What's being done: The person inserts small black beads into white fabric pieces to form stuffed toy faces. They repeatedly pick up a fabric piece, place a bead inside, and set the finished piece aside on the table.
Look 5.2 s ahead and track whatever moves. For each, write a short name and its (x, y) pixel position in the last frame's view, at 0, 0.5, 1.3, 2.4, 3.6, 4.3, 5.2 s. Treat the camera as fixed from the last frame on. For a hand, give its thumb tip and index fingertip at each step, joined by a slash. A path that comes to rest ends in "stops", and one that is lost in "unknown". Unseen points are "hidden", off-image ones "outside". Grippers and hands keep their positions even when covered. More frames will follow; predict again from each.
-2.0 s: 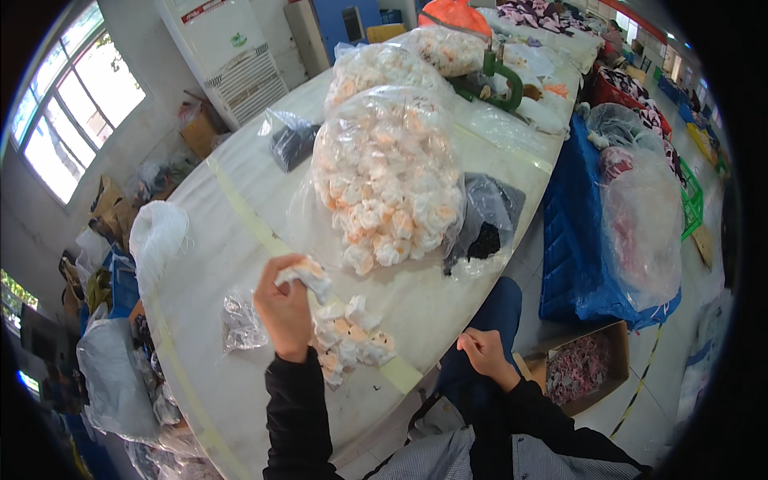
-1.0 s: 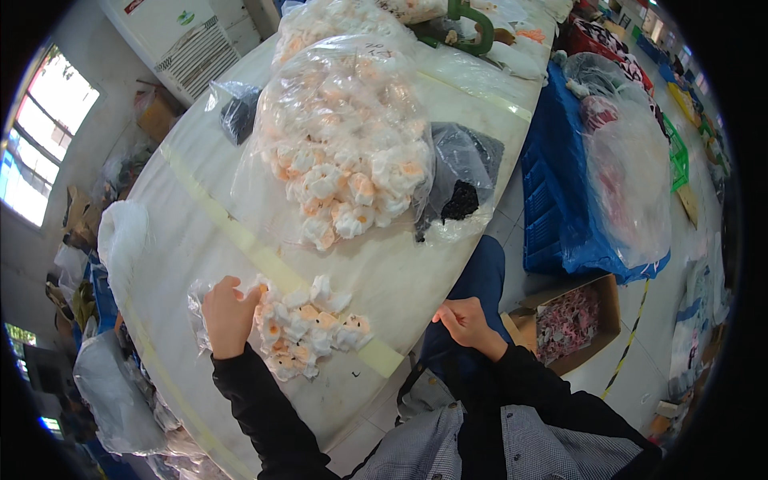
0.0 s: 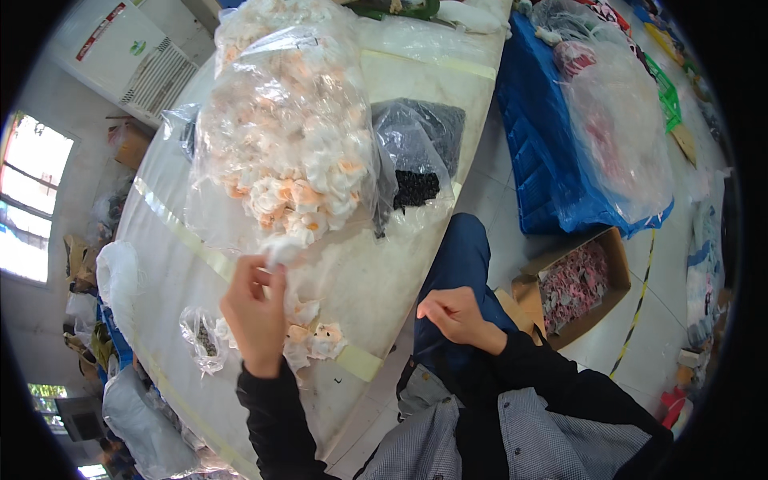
white and peach fabric toy face: (283, 251) (407, 287) (380, 297) (385, 291) (393, 294) (410, 311) (378, 290)
left hand: (278, 268)/(269, 265) (403, 310)/(396, 284) (370, 301)/(378, 278) (376, 287)/(389, 288) (394, 303)/(394, 288) (402, 310)/(404, 297) (366, 295)/(368, 274)
right hand: (421, 304)/(419, 311) (417, 282)/(416, 270) (389, 239)/(393, 230) (398, 307)/(400, 294) (404, 309)/(409, 299) (413, 312)/(404, 285) (405, 296)/(411, 272)

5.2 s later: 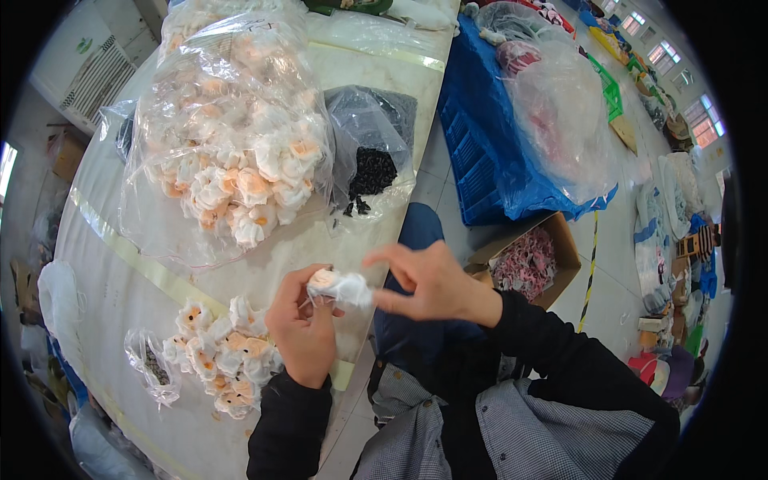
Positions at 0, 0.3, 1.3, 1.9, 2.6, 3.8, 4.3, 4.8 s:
white and peach fabric toy face: (340, 288) (339, 290) (340, 295) (353, 293) (359, 290) (364, 288) (362, 288) (367, 292)
left hand: (327, 295)/(327, 271) (322, 294)/(320, 274) (330, 296)/(325, 283) (350, 293)/(357, 291) (362, 300)/(358, 282) (360, 303)/(357, 283) (361, 301)/(356, 286) (351, 299)/(363, 292)
right hand: (371, 291)/(373, 265) (364, 212)/(374, 203) (370, 282)/(377, 280) (369, 290)/(364, 276) (375, 294)/(371, 278) (385, 304)/(375, 288) (377, 323)/(380, 308) (379, 325)/(384, 311)

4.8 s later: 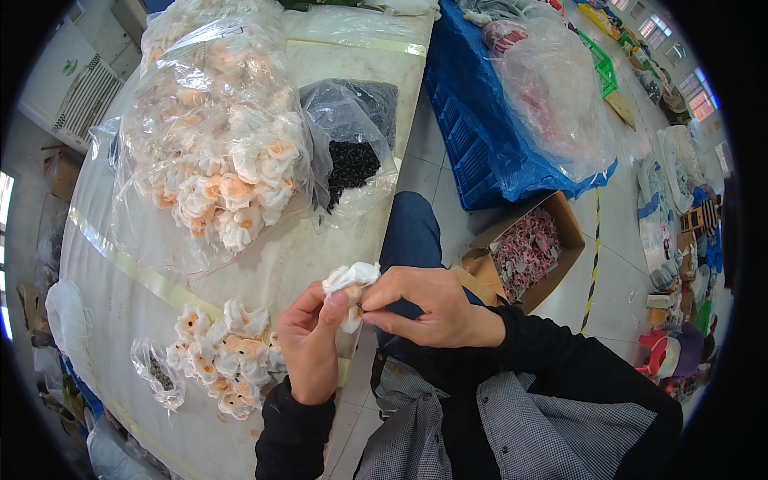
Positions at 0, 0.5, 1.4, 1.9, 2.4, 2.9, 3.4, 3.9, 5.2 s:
white and peach fabric toy face: (350, 288) (357, 286) (387, 313) (383, 298) hidden hidden hidden (225, 342) (225, 342)
white and peach fabric toy face: hidden hidden hidden hidden hidden hidden (222, 261) (329, 270) (333, 285)
left hand: (338, 295)/(352, 288) (348, 299)/(354, 288) (363, 328)/(379, 312) (375, 315)/(379, 303) (210, 348)/(208, 342) (198, 309)/(186, 295) (215, 270)/(206, 266) (319, 281)/(299, 281) (330, 292)/(333, 280)
right hand: (368, 320)/(371, 306) (367, 316)/(371, 302) (382, 308)/(370, 284) (378, 303)/(388, 289) (329, 231)/(338, 219) (327, 239)/(335, 232) (343, 248)/(343, 238) (344, 273)/(340, 248) (349, 304)/(342, 291)

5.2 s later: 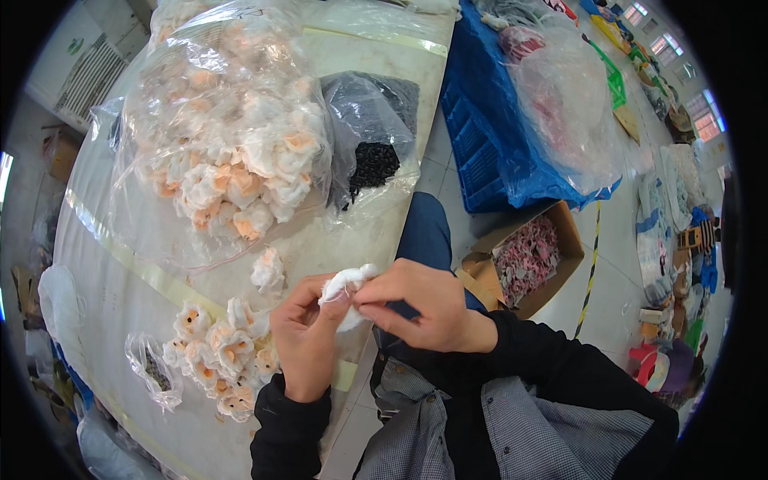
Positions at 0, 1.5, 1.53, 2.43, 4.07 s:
white and peach fabric toy face: (348, 289) (370, 304) (370, 303) (380, 304) (342, 291)
left hand: (343, 295)/(347, 282) (357, 308)/(360, 287) (357, 308)/(360, 287) (365, 305)/(372, 280) (326, 297)/(327, 280)
right hand: (364, 310)/(359, 296) (374, 301)/(368, 278) (374, 302)/(369, 280) (381, 299)/(381, 283) (348, 288)/(344, 273)

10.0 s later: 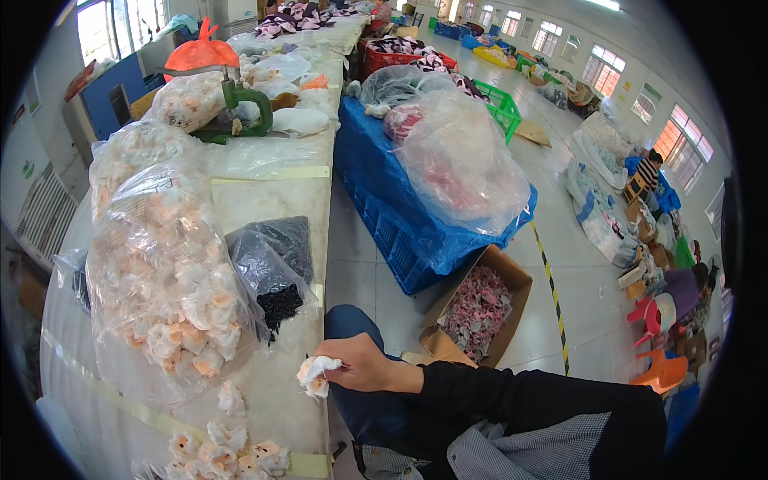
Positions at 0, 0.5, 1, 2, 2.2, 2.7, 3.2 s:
white and peach fabric toy face: (317, 374) (316, 374) (320, 377) (281, 401) (292, 401) (291, 399) (298, 394)
right hand: (319, 373)/(314, 362) (317, 373)/(313, 359) (320, 375)/(314, 362) (279, 343)/(280, 335) (281, 339)/(284, 332) stops

